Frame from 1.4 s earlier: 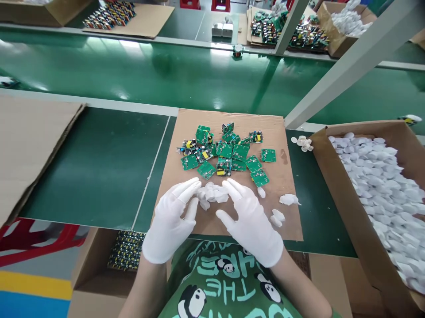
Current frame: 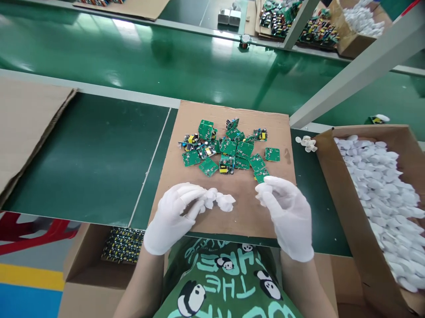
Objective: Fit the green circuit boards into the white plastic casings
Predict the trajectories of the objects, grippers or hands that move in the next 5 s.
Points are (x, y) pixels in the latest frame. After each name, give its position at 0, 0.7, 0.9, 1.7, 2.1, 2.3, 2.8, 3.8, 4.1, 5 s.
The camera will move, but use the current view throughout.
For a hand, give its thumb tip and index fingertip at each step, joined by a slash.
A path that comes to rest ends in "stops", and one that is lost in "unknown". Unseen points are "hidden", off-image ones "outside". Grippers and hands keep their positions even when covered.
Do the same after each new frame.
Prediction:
rounded white plastic piece: hidden hidden hidden hidden hidden (225, 200) (255, 184) (266, 192) stops
lumpy white plastic piece: (212, 198) (206, 198) (199, 199) (216, 201) (221, 200) (217, 203) (217, 200) (208, 203) (218, 200) (211, 207)
oblong white plastic piece: hidden hidden hidden hidden hidden hidden hidden (199, 200) (187, 188) (186, 186)
left hand: (201, 199)/(208, 195) (191, 203)/(195, 187) (181, 197)/(188, 179) (210, 210)/(212, 188) (213, 207)/(215, 187) (216, 209)/(218, 188) (209, 195)/(209, 193) (201, 198)/(204, 193) (189, 187)/(188, 181) (215, 204)/(217, 187)
right hand: (261, 190)/(265, 179) (249, 200)/(252, 186) (211, 207)/(202, 191) (227, 201)/(217, 185) (229, 202)/(218, 191) (228, 201)/(214, 190) (248, 186)/(249, 185) (208, 208)/(204, 186) (215, 203)/(215, 190) (216, 216)/(210, 198)

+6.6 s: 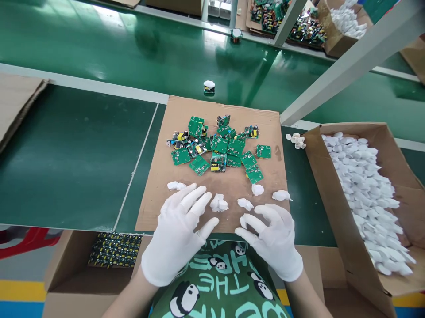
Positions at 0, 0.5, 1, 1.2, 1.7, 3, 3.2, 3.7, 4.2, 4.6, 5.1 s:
lumpy white plastic piece: (219, 203) (221, 211) (227, 210) (228, 209) (233, 219) (242, 210) (243, 215) (242, 214) (236, 221) (219, 212) (219, 193)
small white plastic piece: hidden hidden hidden hidden hidden hidden hidden hidden (249, 220) (268, 215) (320, 208)
small white plastic piece: hidden hidden hidden hidden hidden hidden hidden hidden (234, 233) (244, 217) (244, 217)
left hand: (210, 211)/(211, 195) (214, 211)/(219, 200) (219, 208)/(220, 199) (219, 207)/(220, 201) (231, 213)/(230, 205) (234, 216)/(234, 186) (233, 222)/(247, 195) (237, 216)/(241, 207) (239, 218)/(241, 211) (221, 204)/(222, 194) (226, 195)/(233, 184)
right hand: (242, 222)/(246, 221) (226, 217)/(223, 206) (231, 217)/(235, 203) (237, 214)/(240, 213) (241, 220)/(236, 220) (282, 226)/(287, 203) (252, 223)/(250, 203) (242, 227)/(249, 211) (247, 221)/(251, 216) (270, 209)/(274, 205) (325, 211)/(321, 205)

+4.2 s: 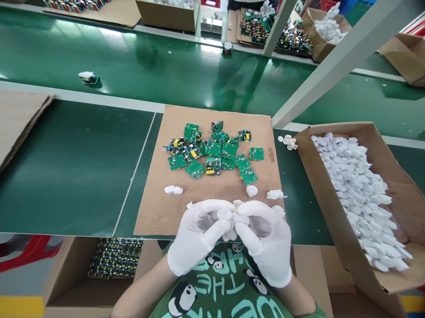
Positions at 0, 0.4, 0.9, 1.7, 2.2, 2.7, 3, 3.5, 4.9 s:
green circuit board with yellow transformer: (213, 165) (213, 165) (213, 165) (213, 165) (213, 171) (217, 180) (224, 196) (226, 198) (233, 198)
rounded white plastic piece: (252, 190) (252, 190) (252, 190) (252, 190) (252, 190) (270, 206) (272, 211) (261, 214) (241, 202)
lumpy white plastic piece: (228, 221) (211, 212) (213, 195) hidden hidden hidden hidden hidden (207, 196)
small white plastic piece: (236, 217) (254, 212) (303, 205) (274, 178) (266, 180) stops
small white plastic piece: (230, 234) (238, 218) stops
left hand: (229, 217)/(231, 211) (212, 205)/(213, 195) (219, 197)/(225, 186) (214, 189)/(221, 176) (210, 178)/(215, 171) (220, 185)/(212, 162) (224, 197)/(219, 177) (232, 203)/(223, 182) (224, 206)/(228, 187)
right hand: (238, 220)/(241, 215) (259, 207)/(262, 203) (312, 208)/(309, 202) (273, 183)/(274, 181) (250, 190)/(251, 191) (262, 209)/(265, 195) (263, 214)/(264, 201) (260, 209)/(261, 208) (238, 208)/(246, 197)

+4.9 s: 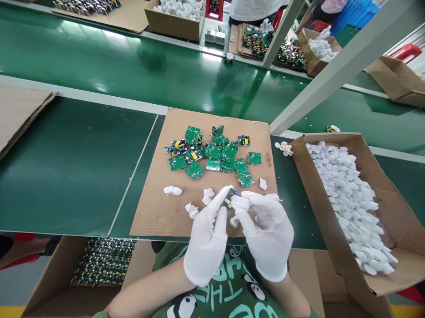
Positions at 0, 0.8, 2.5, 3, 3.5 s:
green circuit board with yellow transformer: (232, 200) (234, 201) (231, 232) (233, 236) (227, 238)
rounded white plastic piece: (240, 203) (238, 203) (234, 233) (236, 235) (230, 237)
left hand: (223, 207)/(228, 189) (228, 203)/(231, 188) (251, 240)/(250, 259) (235, 217)/(239, 248) (253, 260)/(249, 276)

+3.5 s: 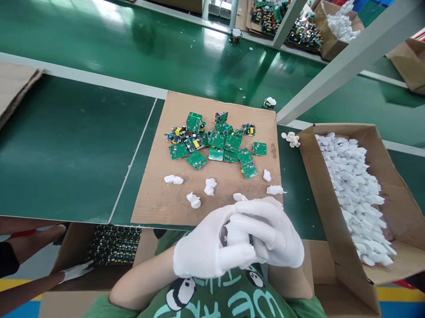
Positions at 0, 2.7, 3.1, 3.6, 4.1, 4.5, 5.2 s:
green circuit board with yellow transformer: (235, 233) hidden (245, 83) stops
green circuit board with yellow transformer: (197, 160) (197, 160) (197, 160) (199, 160) (204, 167) (220, 181) (231, 206)
rounded white plastic piece: (238, 232) hidden (246, 80) stops
lumpy white plastic piece: (210, 186) (210, 186) (210, 186) (224, 201) (238, 207) (259, 203) (246, 203)
left hand: (259, 254)/(255, 269) (157, 185)/(150, 165) (178, 171)/(175, 154) (198, 165)/(196, 150) (204, 171)/(201, 157) (222, 180)/(224, 164) (234, 222)/(234, 186)

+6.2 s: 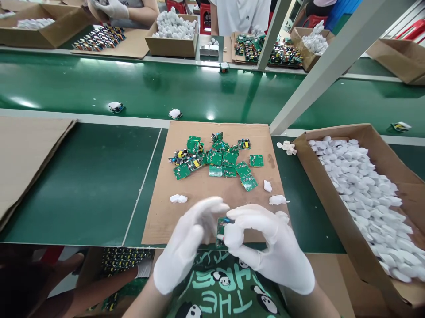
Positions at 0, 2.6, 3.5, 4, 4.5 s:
green circuit board with yellow transformer: (225, 230) (223, 241) (219, 246) (216, 245) (220, 243)
lumpy white plastic piece: (233, 236) (222, 239) (220, 245) stops
left hand: (205, 224)/(220, 202) (249, 244)/(236, 266) (237, 244)/(233, 272) (237, 280)/(225, 268) (232, 236)/(229, 268)
right hand: (231, 239)/(232, 231) (225, 270)/(236, 225) unknown

